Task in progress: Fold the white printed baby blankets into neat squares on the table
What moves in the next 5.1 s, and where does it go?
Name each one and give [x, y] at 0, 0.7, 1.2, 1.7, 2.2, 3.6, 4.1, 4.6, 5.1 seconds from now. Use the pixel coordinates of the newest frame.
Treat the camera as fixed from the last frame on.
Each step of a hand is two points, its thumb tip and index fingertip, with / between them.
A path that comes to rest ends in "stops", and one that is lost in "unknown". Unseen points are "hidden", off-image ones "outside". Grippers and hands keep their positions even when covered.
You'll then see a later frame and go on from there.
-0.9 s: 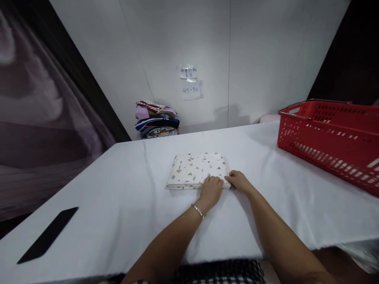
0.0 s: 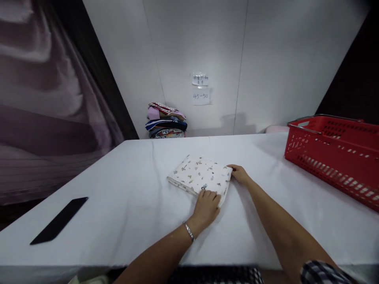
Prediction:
white printed baby blanket: [201, 176] [211, 172] stops
left hand: [218, 208]/[221, 200] [200, 198]/[203, 190] [203, 195]/[205, 192] [205, 194]/[206, 193] [205, 194]/[206, 194] [203, 195]/[205, 192] [201, 195]/[204, 193] [198, 192]/[202, 192] [194, 195]/[200, 193]
right hand: [231, 172]/[226, 167] [235, 192]/[231, 184] [230, 195]/[225, 188] [223, 191]/[220, 192] [225, 194]/[221, 192] [223, 192]/[220, 190] [223, 191]/[219, 189] [221, 191]/[218, 190] [223, 194]/[217, 193]

